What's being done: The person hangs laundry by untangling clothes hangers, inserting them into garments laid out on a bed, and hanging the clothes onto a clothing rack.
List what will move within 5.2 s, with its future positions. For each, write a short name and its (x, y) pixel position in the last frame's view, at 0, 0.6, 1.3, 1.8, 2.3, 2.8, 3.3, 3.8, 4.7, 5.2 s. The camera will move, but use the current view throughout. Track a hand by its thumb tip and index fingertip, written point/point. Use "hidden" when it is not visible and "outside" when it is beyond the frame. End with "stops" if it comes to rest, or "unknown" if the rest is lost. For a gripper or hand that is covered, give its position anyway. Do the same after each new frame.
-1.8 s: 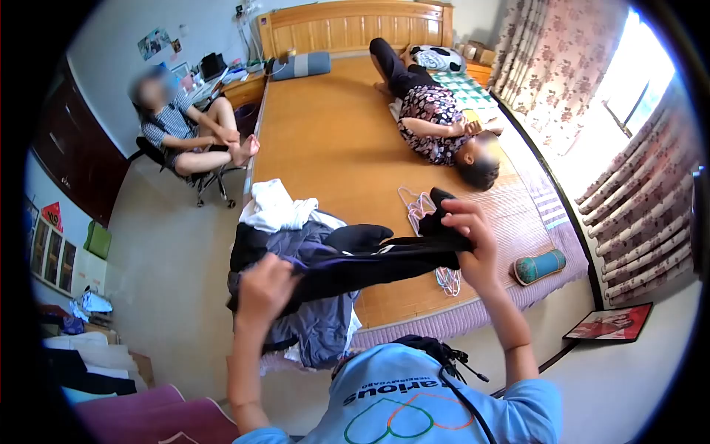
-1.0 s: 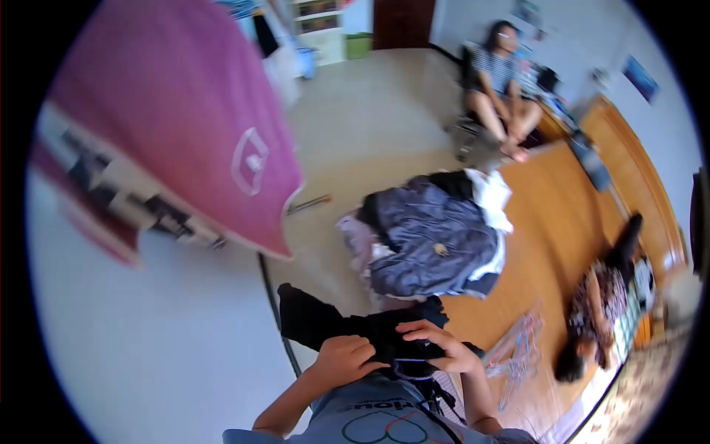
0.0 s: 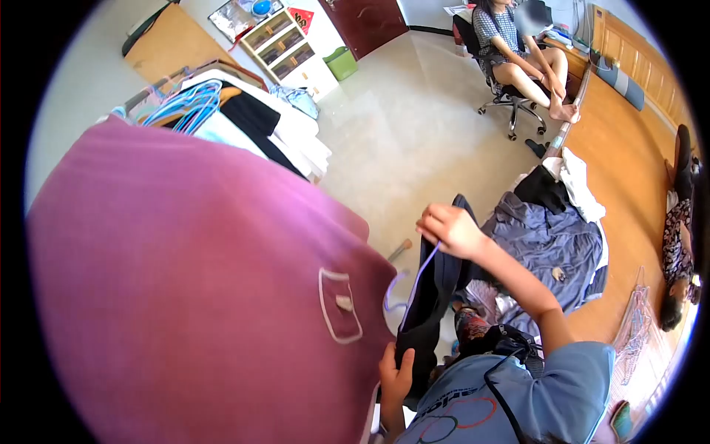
black T-shirt with white logo: (433, 300) (343, 108) (259, 83) (180, 91) (181, 95) (300, 143) stops
purple hanger: (413, 289) (323, 124) (243, 90) (141, 99) (155, 99) hidden hidden hidden hidden hidden
left hand: (411, 347)/(405, 349) (360, 160)/(365, 166) (292, 130)/(287, 125) (283, 148)/(279, 142) (282, 155)/(281, 152) (323, 133)/(324, 134) (574, 267)/(579, 261) unknown
right hand: (422, 232)/(426, 227) (328, 110)/(319, 98) (258, 83)/(258, 87) (152, 91)/(156, 95) (169, 93)/(167, 86) (404, 159)/(404, 159) (532, 360)/(532, 363) (478, 422)/(476, 421) (601, 438)/(600, 439) (635, 391)/(640, 387)

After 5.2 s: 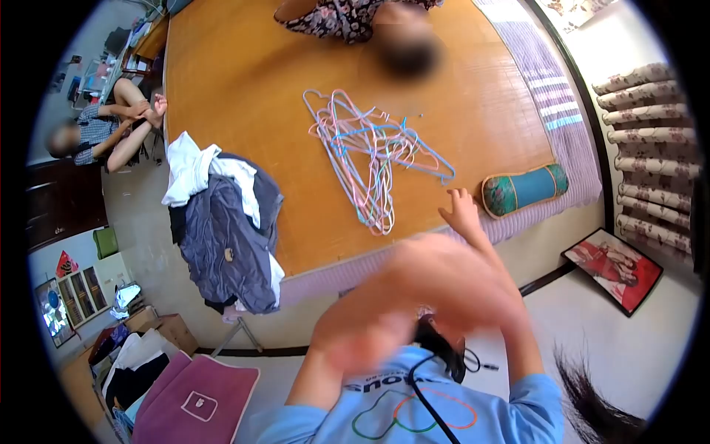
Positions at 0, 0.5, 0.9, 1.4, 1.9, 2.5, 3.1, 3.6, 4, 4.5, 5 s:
bright blue hanger: (399, 150) (392, 146) (381, 161) (393, 161) (344, 220) (347, 192) (327, 233) (313, 251) (325, 237) (320, 205) (322, 206)
pink hanger: hidden hidden hidden hidden hidden hidden hidden (326, 251) (330, 282) (297, 301) (247, 240)
pale blue hanger: hidden hidden hidden hidden hidden (329, 263) (323, 257) (331, 287) (327, 301) (337, 302) (327, 288)
tangled bunch of hangers: (366, 161) (366, 161) (363, 160) (365, 168) (357, 180) (332, 205) (349, 179) stops
left hand: (336, 378)/(500, 299) (368, 304)/(368, 303) (395, 286)/(390, 281) (379, 275)/(375, 268) (386, 269)/(395, 224) (395, 250)/(374, 242) (373, 291)/(358, 264) (351, 251)/(344, 245) (317, 273)/(314, 277) (323, 310)/(314, 312) (256, 276)/(269, 296)
right hand: (439, 214)/(448, 195) (442, 186)/(450, 164) (430, 227)/(438, 218) (448, 254)/(458, 244) (446, 306)/(450, 282) (452, 308)/(424, 294) (431, 287)/(420, 250) (437, 302)/(417, 268) (442, 305)/(420, 270) (436, 299)/(413, 268) (438, 297)/(415, 274)

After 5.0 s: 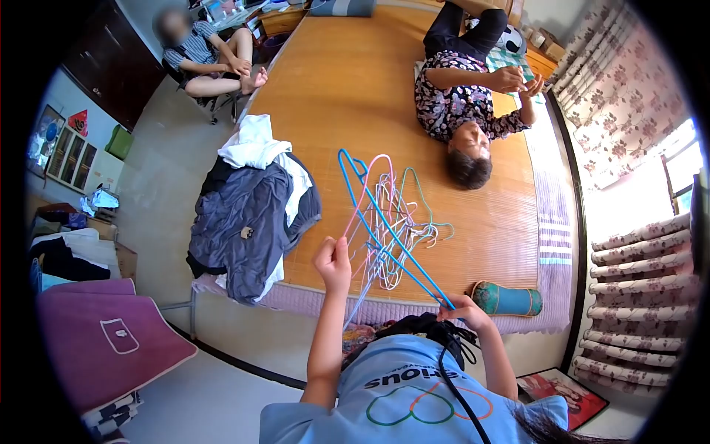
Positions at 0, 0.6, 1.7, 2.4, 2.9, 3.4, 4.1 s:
bright blue hanger: (388, 228) (377, 244) (410, 227) (456, 214) (456, 217) (452, 222) (475, 224)
pink hanger: (368, 205) (391, 209) (344, 221) (366, 210) stops
pale blue hanger: (364, 283) (374, 270) (358, 281) (400, 278) (395, 270) (393, 271) (403, 262)
left hand: (342, 236)/(336, 257) (357, 242)/(354, 261) (305, 207)/(317, 226) (415, 245)/(395, 216) (422, 243)/(413, 217) (421, 228)/(424, 233) (416, 215)/(421, 218)
right hand: (446, 317)/(433, 298) (449, 310)/(442, 298) (457, 324)/(442, 303) (466, 310)/(444, 285) (470, 300)/(445, 279) (472, 296)/(441, 283) (478, 305)/(453, 283)

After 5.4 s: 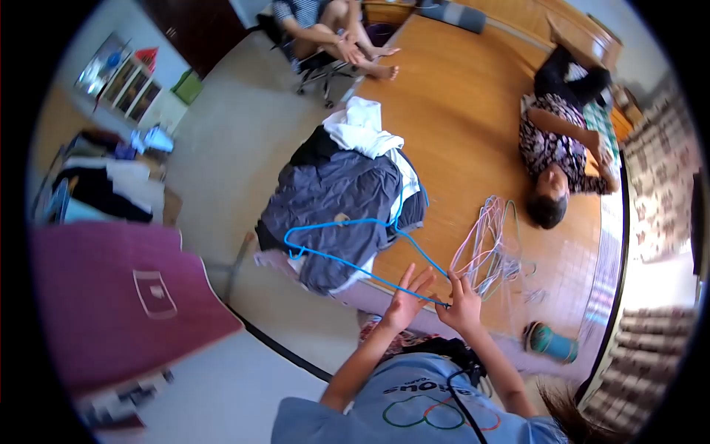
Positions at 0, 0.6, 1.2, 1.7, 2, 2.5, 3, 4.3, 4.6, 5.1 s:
bright blue hanger: (366, 246) (282, 223) (298, 239) (319, 209) (320, 190) (376, 206) (398, 251) (383, 233) (379, 227) (384, 189)
grey T-shirt with small patch: (331, 216) (331, 216) (331, 216) (331, 216) (331, 216) (331, 216) (338, 207) (319, 200) (316, 194) (319, 160)
left hand: (398, 301)/(414, 263) (234, 225)/(257, 199) (301, 244)/(347, 215) (339, 197)/(358, 200) (372, 205)/(369, 190) (377, 247)/(378, 226) (386, 232)/(382, 225) (350, 198)/(348, 200) (361, 194)/(360, 197) (351, 211)/(341, 210)
right hand: (438, 300)/(452, 271) (374, 222)/(354, 219) (392, 243)/(372, 242) (390, 241)/(379, 218) (379, 253)/(398, 214) (395, 265)/(414, 264) (405, 295)/(417, 303) (385, 276)/(383, 280) (374, 273)/(372, 278) (369, 243)/(370, 224)

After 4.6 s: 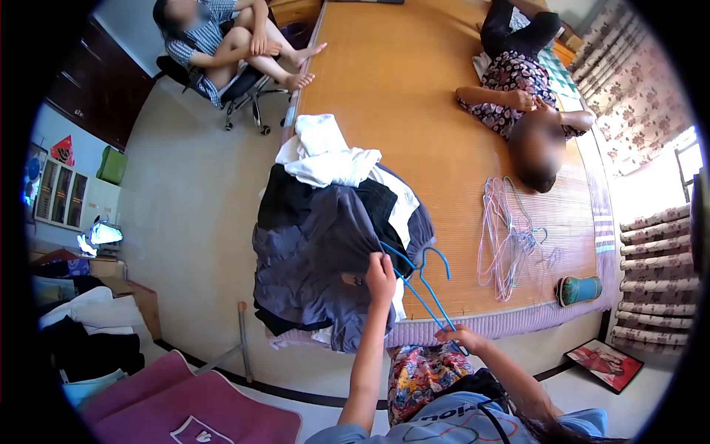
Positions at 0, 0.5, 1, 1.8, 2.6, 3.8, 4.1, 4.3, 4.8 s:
bright blue hanger: (419, 283) (465, 279) (543, 330) (515, 359) (483, 409) (411, 409) (438, 410) (464, 415) (475, 425)
grey T-shirt with small patch: (322, 266) (362, 294) (563, 192) (521, 334) (450, 374) (440, 362) (453, 357) (469, 366) (476, 397)
left hand: (387, 256)/(385, 258) (468, 348)/(453, 351) (512, 374)/(510, 362) (537, 397)/(565, 390) (481, 433)/(496, 423) (365, 437)/(361, 435) (392, 427)/(384, 423) (420, 436)/(416, 433) (462, 426)/(461, 424)
right hand: (442, 337)/(436, 339) (470, 347)/(456, 321) (542, 364)/(559, 340) (544, 366)/(552, 346) (518, 375)/(528, 352) (532, 305)/(537, 300) (545, 319)/(542, 318) (559, 335)/(554, 332) (532, 396)/(530, 395)

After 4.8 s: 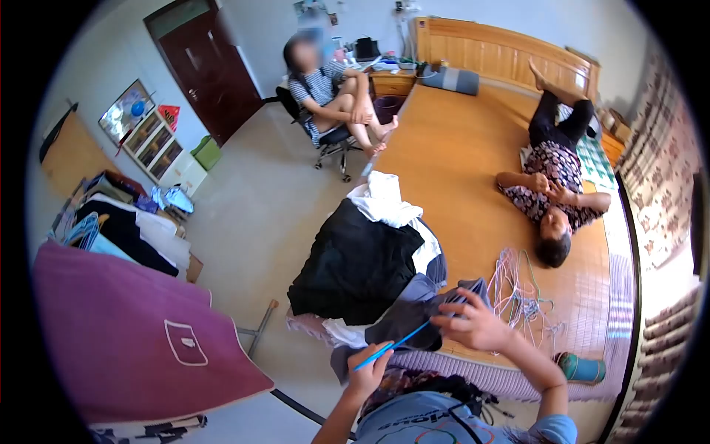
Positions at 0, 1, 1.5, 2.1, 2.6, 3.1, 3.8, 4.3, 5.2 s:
bright blue hanger: (397, 343) (191, 346) (186, 254) (183, 189) (151, 193) (160, 202) (154, 213) (85, 209) hidden
grey T-shirt with small patch: (405, 320) (210, 331) (193, 266) (183, 206) (170, 184) (159, 215) (170, 209) (106, 212) (115, 241)
left hand: (389, 350)/(389, 343) (195, 347)/(192, 343) (182, 263)/(177, 257) (170, 211)/(167, 211) (142, 216)/(143, 219) (169, 211)/(170, 211) (180, 211)/(175, 216) (149, 241)/(146, 243) (162, 245)/(163, 245)
right hand: (449, 337)/(445, 331) (210, 309)/(209, 300) (194, 255)/(196, 249) (188, 185)/(190, 182) (182, 164)/(182, 158) (162, 209)/(164, 208) (162, 195)/(161, 199) (98, 199)/(97, 203) (80, 226)/(80, 223)

